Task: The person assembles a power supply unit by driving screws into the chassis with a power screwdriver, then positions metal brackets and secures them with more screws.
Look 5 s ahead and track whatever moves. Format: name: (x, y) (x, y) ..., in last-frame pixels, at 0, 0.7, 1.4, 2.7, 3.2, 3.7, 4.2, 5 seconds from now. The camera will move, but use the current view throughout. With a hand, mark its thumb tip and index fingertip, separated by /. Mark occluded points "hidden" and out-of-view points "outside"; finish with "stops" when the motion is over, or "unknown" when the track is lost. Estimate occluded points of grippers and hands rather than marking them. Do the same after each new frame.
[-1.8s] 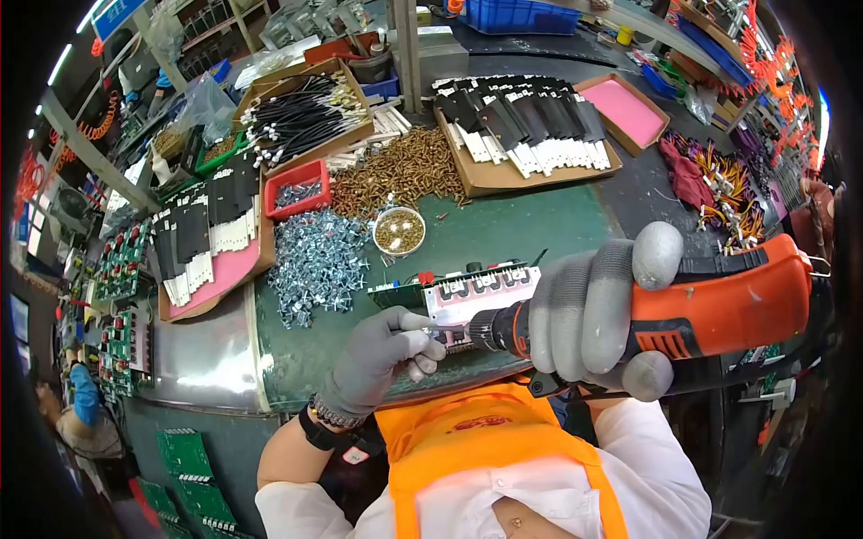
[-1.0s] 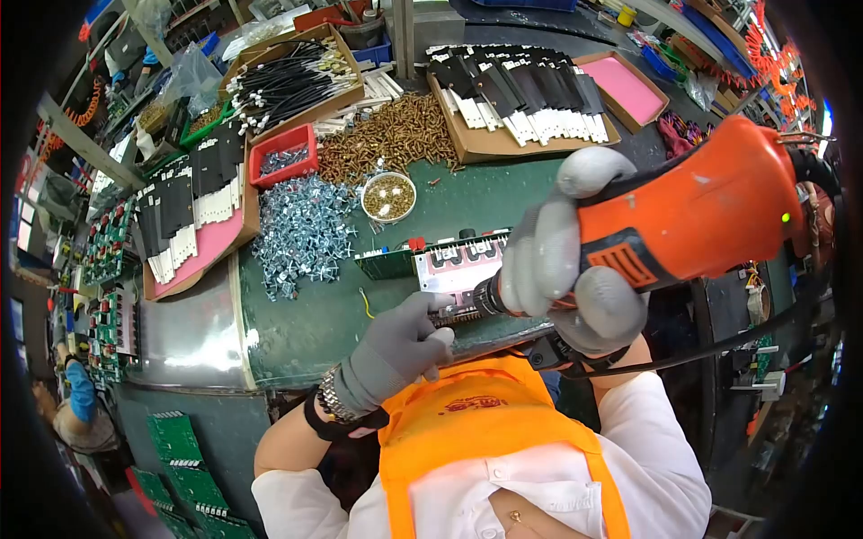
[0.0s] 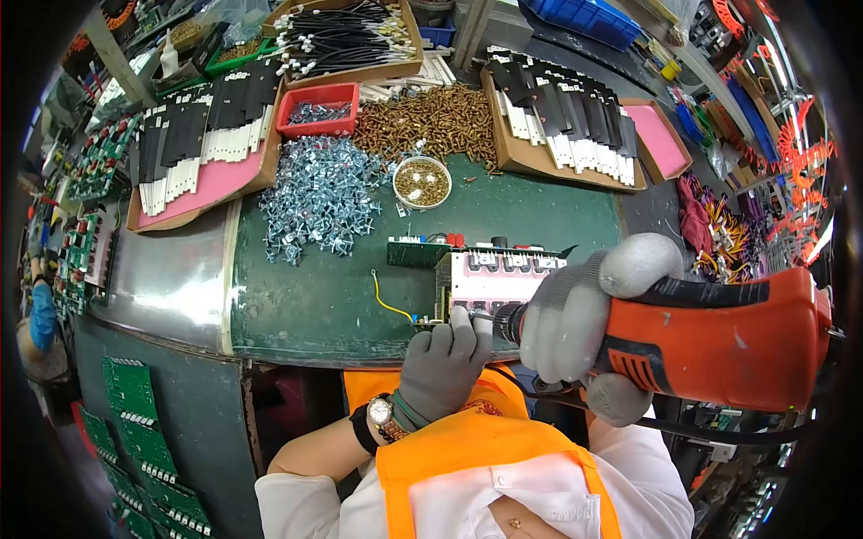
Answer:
orange power screwdriver: (654, 337) (623, 315) (649, 296) (731, 344) (725, 315) (715, 303) (694, 316) (675, 305)
small silver screw clamp: hidden hidden hidden (481, 321) (503, 318) stops
left hand: (472, 347)/(478, 321) (472, 348)/(477, 323) (344, 256)/(348, 242) (475, 324)/(478, 311) (512, 344)/(512, 316) (510, 356)/(521, 327) (506, 346)/(510, 327) (506, 342)/(511, 323)
right hand: (586, 414)/(604, 271) (559, 389)/(591, 286) (602, 361)/(593, 255) (730, 415)/(777, 323) (711, 358)/(728, 238) (690, 358)/(705, 234) (654, 401)/(676, 280) (632, 375)/(645, 293)

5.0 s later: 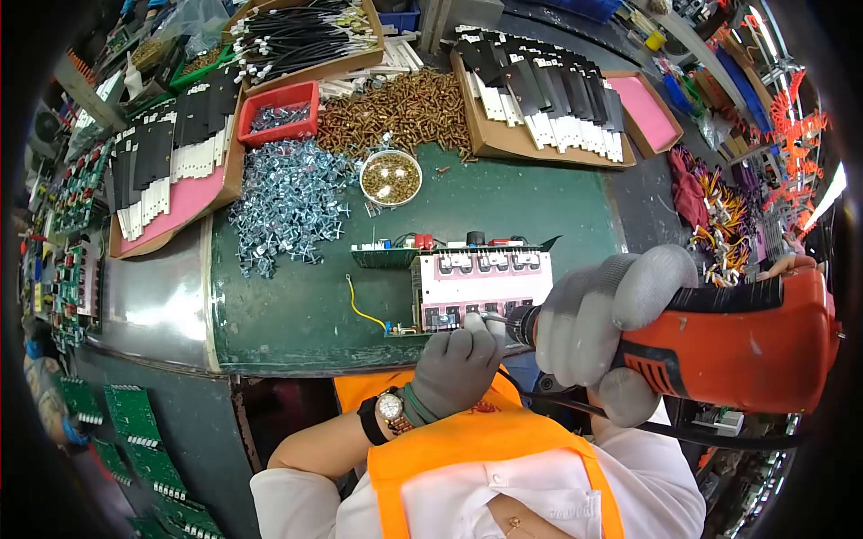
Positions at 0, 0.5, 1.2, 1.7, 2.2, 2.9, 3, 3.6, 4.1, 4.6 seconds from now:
orange power screwdriver: (661, 340) (652, 348) (730, 332) (741, 374) (737, 363) (727, 327) (725, 333) (719, 330) (711, 320) (757, 282)
small silver screw clamp: hidden hidden hidden (492, 329) (496, 326) (615, 325) (527, 312) (519, 313) stops
left hand: (485, 346)/(490, 326) (279, 280)/(282, 264) (249, 266)/(257, 260) (486, 333)/(494, 322) (492, 335)/(498, 318) (512, 360)/(529, 333) (525, 361)/(543, 334) (516, 344)/(521, 328) (513, 346)/(524, 319) (445, 171)/(452, 170)
right hand: (603, 420)/(622, 326) (611, 393)/(634, 286) (725, 385)/(761, 268) (748, 426)/(795, 331) (745, 410)/(778, 312) (700, 355)/(718, 246) (687, 362)/(713, 254) (667, 394)/(699, 289) (663, 359)/(686, 274) (743, 350)/(766, 237)

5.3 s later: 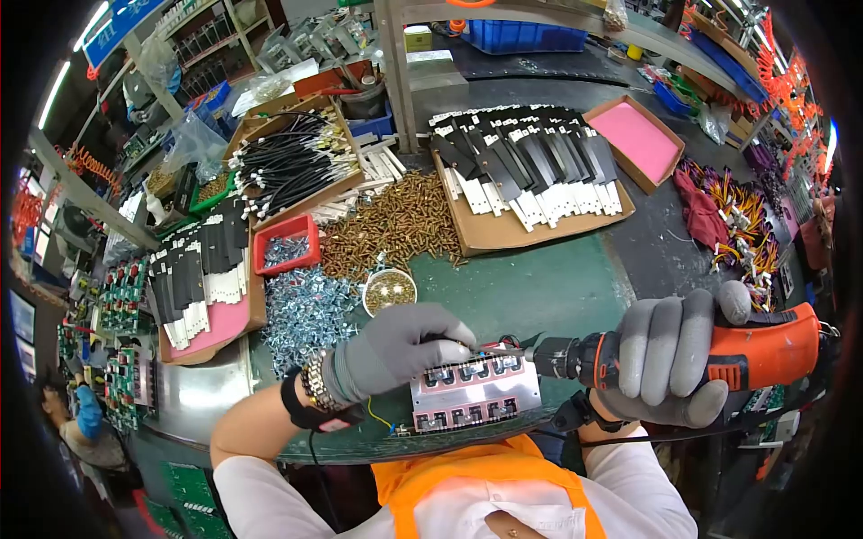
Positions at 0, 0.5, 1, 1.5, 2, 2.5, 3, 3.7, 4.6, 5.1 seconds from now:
orange power screwdriver: (688, 356) (676, 373) (655, 273) (662, 295) (564, 397) (464, 440) (395, 472) (332, 485) (374, 468) (378, 472)
brass screw: (475, 350) (471, 358) (481, 318) (493, 337) (441, 405) (421, 398) (417, 405) (413, 404) (421, 403) (422, 404)
left hand: (461, 359)/(469, 348) (453, 368)/(463, 355) (383, 196)/(384, 181) (379, 179)/(383, 170) (414, 360)/(421, 365) (413, 357)/(418, 358) (415, 365)/(421, 363) (418, 356)/(422, 357) (418, 362)/(433, 351) (420, 361)/(426, 355)
right hand: (716, 389)/(741, 284) (719, 413)/(750, 284) (714, 266)/(704, 207) (710, 291)/(705, 230) (621, 451)/(609, 321) (463, 479)/(446, 342) (405, 525)/(367, 451) (346, 525)/(293, 433) (364, 505)/(335, 426) (373, 505)/(333, 431)

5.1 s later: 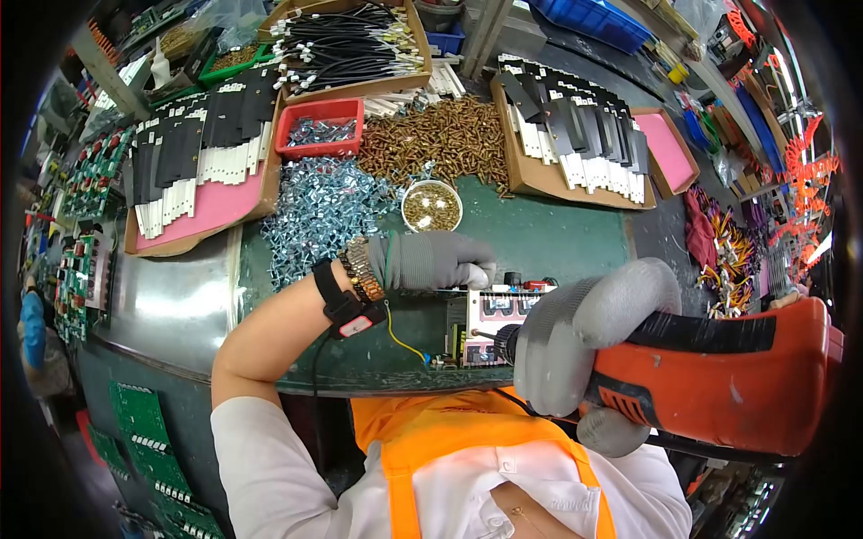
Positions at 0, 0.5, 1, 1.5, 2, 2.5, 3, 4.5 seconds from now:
orange power screwdriver: (654, 371) (663, 373) (735, 283) (736, 325) (743, 365) (749, 374) (757, 384) (645, 263)
narrow white bracket strip: (473, 309) (477, 306) (497, 293) (497, 293) (497, 293) (497, 293) (497, 293) (473, 292)
brass screw: hidden hidden hidden hidden hidden hidden (509, 312) (470, 286)
left hand: (486, 283)/(484, 278) (484, 283)/(492, 275) (506, 204)/(509, 201) (492, 204)/(500, 199) (487, 184)/(488, 183) (483, 194)/(481, 184) (507, 328)/(511, 309) (470, 270)/(478, 254)
right hand: (574, 440)/(597, 329) (565, 443)/(604, 338) (750, 304)/(761, 211) (737, 349)/(752, 256) (740, 386)/(761, 292) (741, 398)/(760, 311) (755, 431)/(801, 341) (599, 309)/(605, 240)

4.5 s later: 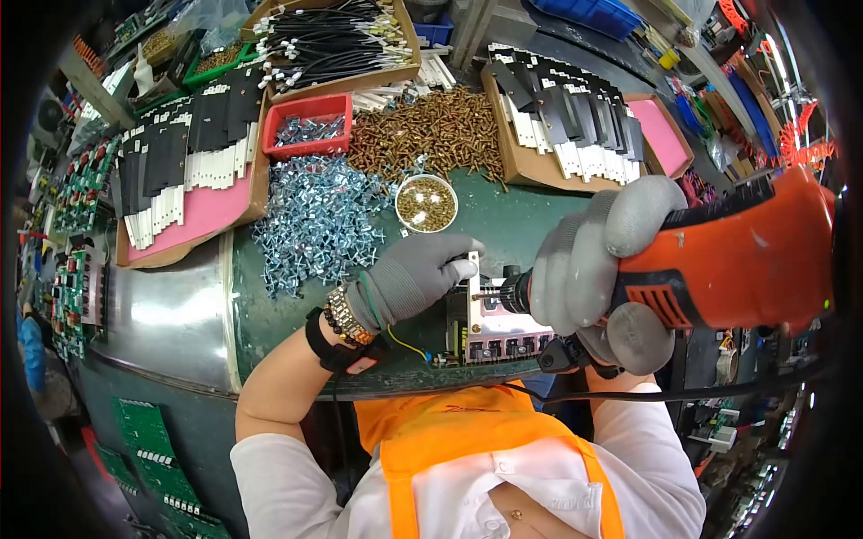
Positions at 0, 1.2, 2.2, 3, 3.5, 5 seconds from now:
orange power screwdriver: (661, 267) (647, 429) (747, 350) (742, 368) (777, 390) (755, 325)
white bracket with black flap: hidden hidden (522, 122) (613, 136) (632, 327) (599, 327)
left hand: (468, 267)/(477, 250) (469, 267)/(475, 250) (528, 153)/(523, 150) (627, 164)/(617, 170) (614, 364)/(595, 381) (589, 403)/(593, 370)
right hand: (612, 314)/(620, 243) (499, 442)/(486, 295) (746, 364)/(754, 320) (744, 374)/(747, 338) (780, 417)/(807, 363) (754, 325)/(767, 274)

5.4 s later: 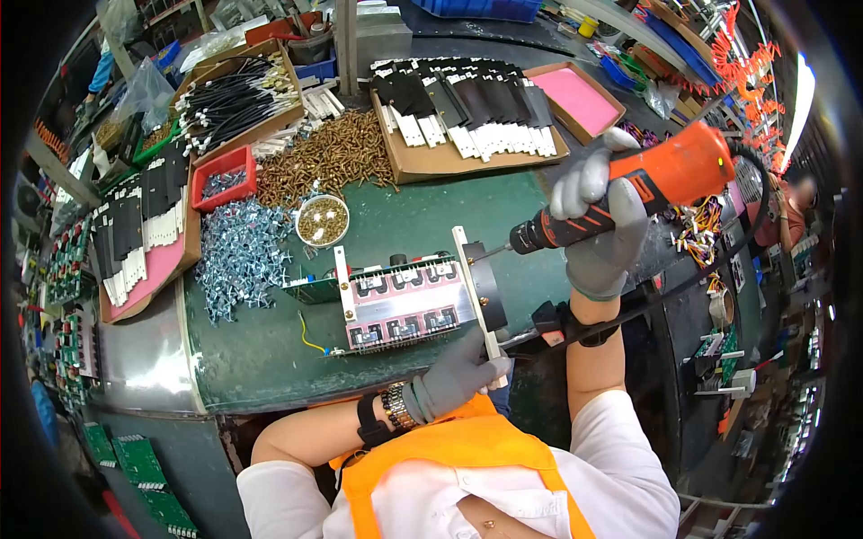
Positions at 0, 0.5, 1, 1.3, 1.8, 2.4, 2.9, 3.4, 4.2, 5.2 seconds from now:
orange power screwdriver: (623, 193) (630, 204) (627, 263) (615, 247) (634, 197) (602, 176) (583, 159) (555, 164) (591, 187) (534, 228)
small brass screw: hidden hidden hidden hidden hidden hidden hidden hidden (320, 197) (332, 279)
left hand: (507, 364)/(505, 340) (486, 332)/(505, 342) (485, 330)/(502, 345) (488, 332)/(503, 348) (407, 357)/(407, 338) (364, 351)/(344, 342) (368, 355)/(347, 345) (305, 230)/(310, 214) (321, 201)/(328, 191) (320, 283)/(337, 272)
right hand: (627, 189)/(612, 133) (583, 227)/(574, 132) (606, 305)/(592, 206) (583, 297)/(571, 214) (610, 214)/(597, 133) (599, 196)/(579, 111) (562, 182)/(548, 110) (571, 209)/(556, 97) (652, 234)/(638, 107) (657, 285)/(648, 103)

